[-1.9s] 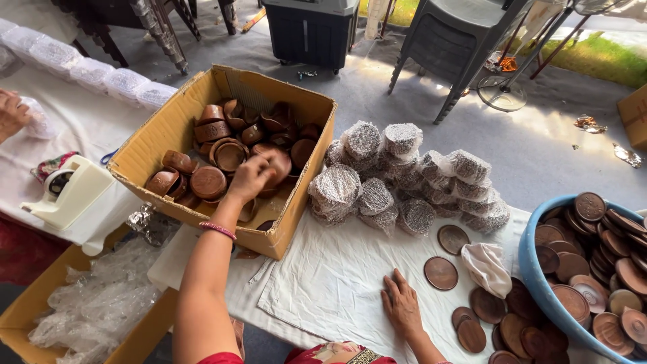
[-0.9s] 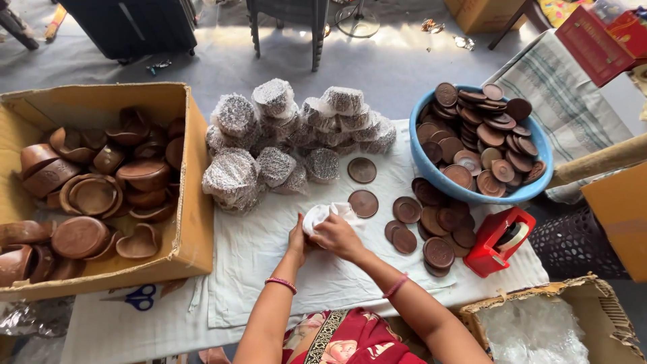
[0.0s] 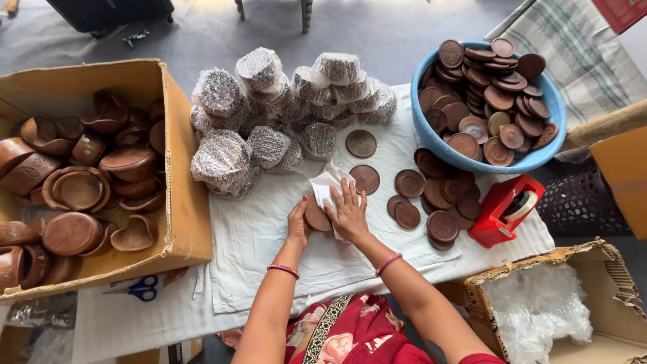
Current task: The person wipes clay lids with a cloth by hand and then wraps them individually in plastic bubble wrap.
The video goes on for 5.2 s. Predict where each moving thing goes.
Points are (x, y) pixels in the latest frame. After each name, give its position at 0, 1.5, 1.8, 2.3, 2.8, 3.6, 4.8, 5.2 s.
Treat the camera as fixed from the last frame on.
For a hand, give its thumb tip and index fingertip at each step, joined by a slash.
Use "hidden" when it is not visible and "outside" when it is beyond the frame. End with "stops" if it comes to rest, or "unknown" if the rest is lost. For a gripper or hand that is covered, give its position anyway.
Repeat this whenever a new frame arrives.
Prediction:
brown clay bowl: (317, 213) (317, 197) (311, 199) hidden hidden hidden hidden hidden
white wiping cloth: (330, 189) (337, 200) (329, 178) (324, 183) (323, 185) (338, 186) stops
handful of round clay lids: hidden hidden hidden hidden hidden hidden (477, 57) (480, 70)
left hand: (302, 197)/(312, 195) (288, 186)/(306, 185) (283, 183)/(310, 179) (302, 184)/(310, 179) (292, 180)/(311, 182) (327, 191)/(308, 176) (332, 188)/(315, 175) (331, 188)/(314, 176)
right hand: (325, 207)/(330, 186) (326, 202)/(326, 183) (303, 197)/(300, 184) (313, 183)/(323, 161) (304, 183)/(310, 176) (431, 104)/(454, 70) (477, 73)/(471, 58) (483, 71)/(481, 64)

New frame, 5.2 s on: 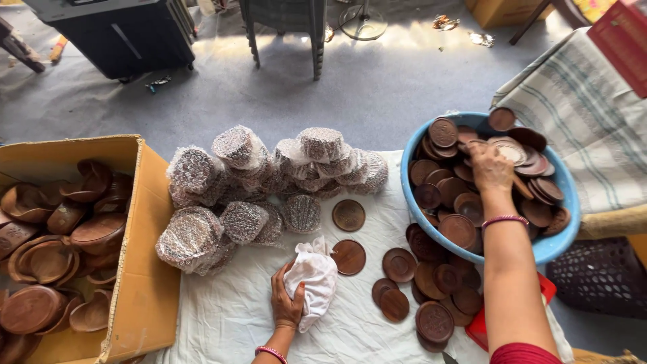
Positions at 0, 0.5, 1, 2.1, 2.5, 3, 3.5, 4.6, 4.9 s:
white wiping cloth: (312, 280) (310, 282) (308, 288) (304, 286) (308, 304) (274, 296) (292, 275) (290, 282) (297, 287)
handful of round clay lids: (475, 151) (447, 217) (434, 274) hidden hidden hidden hidden hidden hidden
left hand: (302, 282)/(286, 264) (300, 284)/(285, 265) (299, 288)/(284, 270) (274, 278)/(286, 269) (274, 276)/(286, 269) (276, 275)/(290, 271) (274, 277)/(284, 269) (269, 273)/(286, 271) (276, 274)/(287, 269)
right hand: (479, 152)/(477, 144) (444, 231)/(442, 211) (428, 287)/(427, 267) (310, 262)/(316, 262) (299, 277)/(300, 261) (272, 291)/(280, 270) (304, 269)/(302, 259) (269, 263)/(269, 257) (294, 285)/(294, 266)

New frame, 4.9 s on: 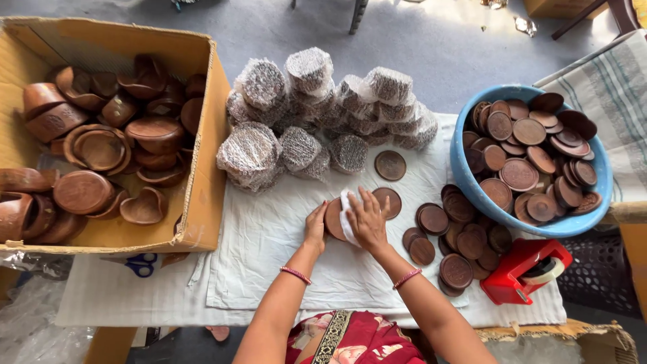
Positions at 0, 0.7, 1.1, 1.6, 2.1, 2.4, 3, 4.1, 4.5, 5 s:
brown clay bowl: (338, 219) (337, 216) (329, 221) (335, 215) (342, 206) (327, 216) (333, 208) (341, 206) (333, 213) (346, 194)
white wiping cloth: (350, 213) (347, 203) (336, 215) (346, 196) (348, 215) (348, 204) (348, 212) (352, 214) (345, 198) (352, 202)
left hand: (325, 201)/(334, 200) (319, 196)/(334, 197) (320, 197)/(332, 199) (320, 194)/(331, 195) (299, 193)/(331, 197) (296, 195)/(330, 195) (319, 195)/(331, 196) (318, 199)/(331, 196) (318, 196)/(329, 194) (312, 179)/(337, 178)
right hand: (348, 211)/(350, 194) (348, 193)/(352, 181) (334, 221)/(330, 200) (339, 184)/(338, 175) (314, 215)/(310, 205) (317, 194)/(321, 189) (336, 226)/(338, 206) (320, 214)/(319, 195) (333, 184)/(337, 183) (323, 198)/(323, 181)

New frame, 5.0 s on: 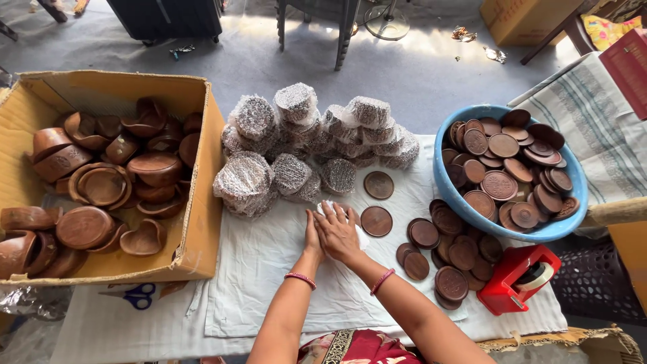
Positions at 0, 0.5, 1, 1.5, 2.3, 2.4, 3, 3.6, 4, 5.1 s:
brown clay bowl: (341, 221) (338, 222) (337, 222) (337, 222) (337, 224) (337, 222) (330, 234) (343, 221) (335, 233) (337, 229)
white wiping cloth: (347, 227) (349, 220) (352, 228) (352, 223) (355, 221) (356, 220) (348, 222) (348, 230) (352, 219) (362, 219)
left hand: (307, 209)/(331, 206) (309, 209)/(335, 209) (317, 212)/(333, 208) (320, 209)/(332, 209) (321, 210)/(332, 211) (319, 210)/(331, 210) (316, 213)/(334, 211) (320, 213)/(334, 213) stops
right hand: (318, 225)/(318, 209) (343, 207)/(345, 198) (317, 223)/(317, 204) (342, 211)/(348, 198) (339, 206)/(346, 193) (342, 215)/(350, 196) (309, 215)/(315, 216) (324, 237)/(327, 215) (314, 209)/(320, 212) (332, 204)/(334, 203)

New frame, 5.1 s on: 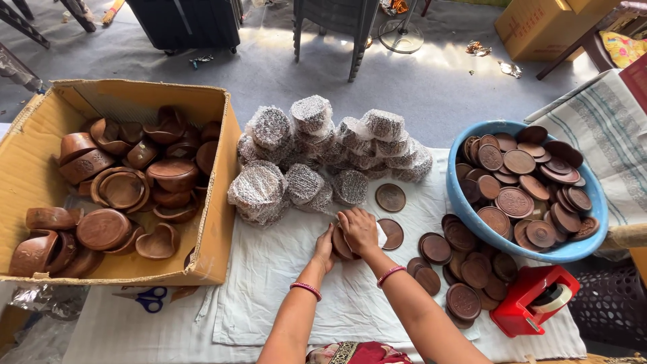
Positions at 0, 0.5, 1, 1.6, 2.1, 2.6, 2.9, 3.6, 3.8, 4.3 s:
white wiping cloth: (370, 232) (356, 248) (370, 234) (361, 244) (368, 234) (389, 244) (363, 243) (356, 260) (350, 236) (356, 255)
right hand: (339, 216)/(342, 215) (316, 253)/(323, 227) (335, 221)/(341, 217) (325, 248)/(328, 223) (339, 225)/(345, 207) (368, 238)/(361, 232) (322, 235)/(326, 211) (320, 243)/(327, 219) (332, 210)/(336, 193) (348, 239)/(356, 219)

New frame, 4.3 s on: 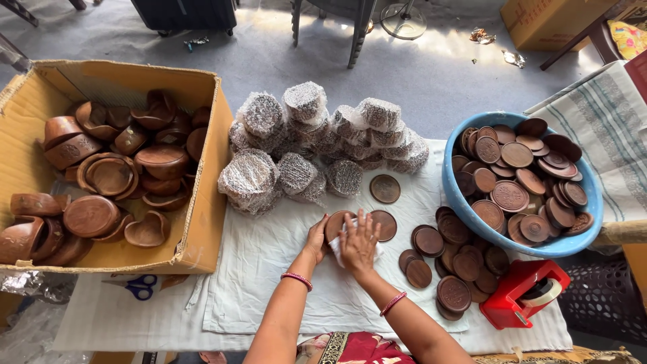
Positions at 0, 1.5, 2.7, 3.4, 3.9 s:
brown clay bowl: (340, 227) (350, 242) (352, 206) (364, 206) (370, 215)
white wiping cloth: (349, 248) (363, 239) (370, 236) (372, 210) (374, 198)
left hand: (326, 214)/(337, 217) (358, 233)/(355, 228) (315, 204)/(349, 201) (340, 203)/(371, 206) (372, 220)/(372, 206)
right hand: (341, 231)/(350, 212) (351, 206)/(344, 202) (343, 251)/(336, 240) (355, 232)/(360, 223) (369, 205)/(372, 195)

